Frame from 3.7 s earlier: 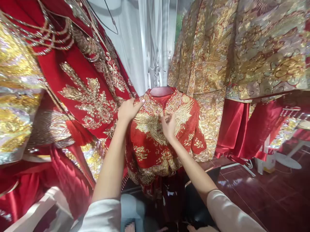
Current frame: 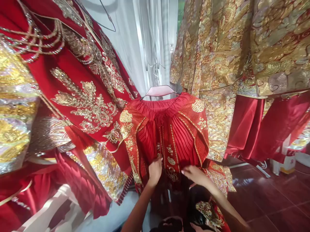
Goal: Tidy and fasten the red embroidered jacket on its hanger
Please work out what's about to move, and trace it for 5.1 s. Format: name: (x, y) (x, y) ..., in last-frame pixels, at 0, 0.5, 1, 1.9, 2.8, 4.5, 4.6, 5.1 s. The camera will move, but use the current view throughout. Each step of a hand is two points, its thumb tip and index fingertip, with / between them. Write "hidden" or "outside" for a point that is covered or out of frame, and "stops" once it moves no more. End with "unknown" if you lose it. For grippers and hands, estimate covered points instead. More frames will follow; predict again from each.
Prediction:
left hand: (160, 159)/(161, 161) (161, 122)/(162, 115) (157, 136)/(160, 133) (151, 133)/(157, 134) unknown

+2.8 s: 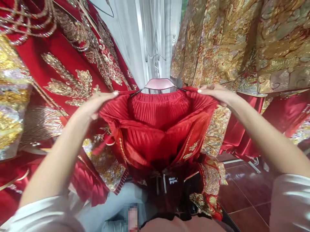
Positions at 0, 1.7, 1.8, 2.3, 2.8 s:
red pleated drawstring skirt with gold panels: (159, 135) (163, 137) (164, 137) (164, 133) (170, 126)
right hand: (197, 93)/(199, 92) (194, 99)/(198, 106) (194, 99)/(198, 106) (197, 98)/(198, 101) (190, 79)/(189, 82)

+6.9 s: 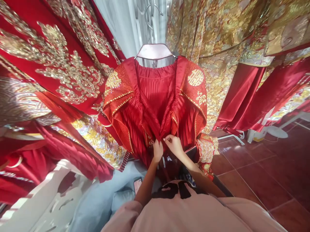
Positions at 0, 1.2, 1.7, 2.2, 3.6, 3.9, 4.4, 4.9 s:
red pleated drawstring skirt with gold panels: (156, 116) (158, 113) (156, 115) (157, 110) (158, 107) (158, 107) (163, 111) (163, 111)
left hand: (160, 140)/(163, 138) (161, 141)/(162, 141) (155, 154)/(153, 153) (169, 115)/(165, 112) (164, 116)/(165, 121) (165, 115)/(167, 121) (154, 96)/(143, 94) (127, 71)/(125, 78)
right hand: (164, 138)/(163, 140) (158, 108)/(158, 113) (156, 121)/(157, 127) (164, 133)/(162, 138) (165, 109)/(164, 112) (166, 108)/(168, 113) (196, 82)/(190, 82) (193, 58)/(189, 46)

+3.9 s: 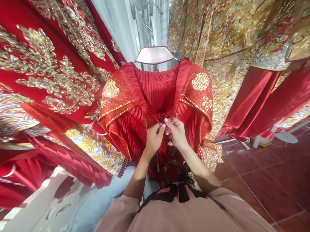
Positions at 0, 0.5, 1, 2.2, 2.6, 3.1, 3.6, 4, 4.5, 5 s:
red pleated drawstring skirt with gold panels: (157, 116) (162, 124) (161, 123) (161, 117) (161, 118) (160, 116) (159, 115) (161, 117) (162, 115) (161, 118)
left hand: (165, 125)/(167, 131) (152, 107)/(139, 105) (119, 82)/(117, 88) (159, 91)/(157, 94) (139, 90)/(139, 94) (144, 78)/(143, 84) (148, 81)/(146, 89) (135, 71)/(129, 64) (118, 77)/(116, 84) (142, 113)/(140, 119)
right hand: (166, 119)/(168, 123) (201, 91)/(194, 90) (198, 64)/(193, 50) (160, 90)/(153, 91) (172, 87)/(170, 90) (169, 79)/(169, 80) (168, 78)/(171, 82) (202, 75)/(205, 64) (213, 74)/(208, 86) (193, 108)/(187, 100)

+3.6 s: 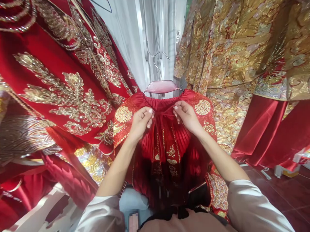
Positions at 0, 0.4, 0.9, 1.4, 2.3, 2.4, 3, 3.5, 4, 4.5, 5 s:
red jacket with gold phoenix embroidery: (217, 193) (217, 193) (217, 193) (217, 193) (217, 193) (217, 193) (217, 193) (217, 187) (208, 207) (194, 215) outside
red pleated drawstring skirt with gold panels: (164, 140) (165, 142) (167, 138) (166, 141) (164, 142) (166, 142) (164, 135) (162, 131) stops
left hand: (154, 110)/(153, 116) (144, 100)/(140, 94) (129, 105)/(127, 109) (147, 135)/(145, 141) (126, 92)/(128, 107) (130, 95)/(130, 108) (137, 91)/(131, 106) (139, 146)/(135, 136) (197, 224)/(195, 198) (174, 213)/(186, 200) outside
right hand: (173, 107)/(176, 110) (205, 104)/(209, 94) (217, 102)/(213, 112) (198, 133)/(192, 125) (210, 99)/(199, 102) (211, 97)/(201, 98) (206, 92)/(198, 101) (211, 188)/(215, 177) (224, 198)/(225, 190) outside (188, 225)/(176, 207)

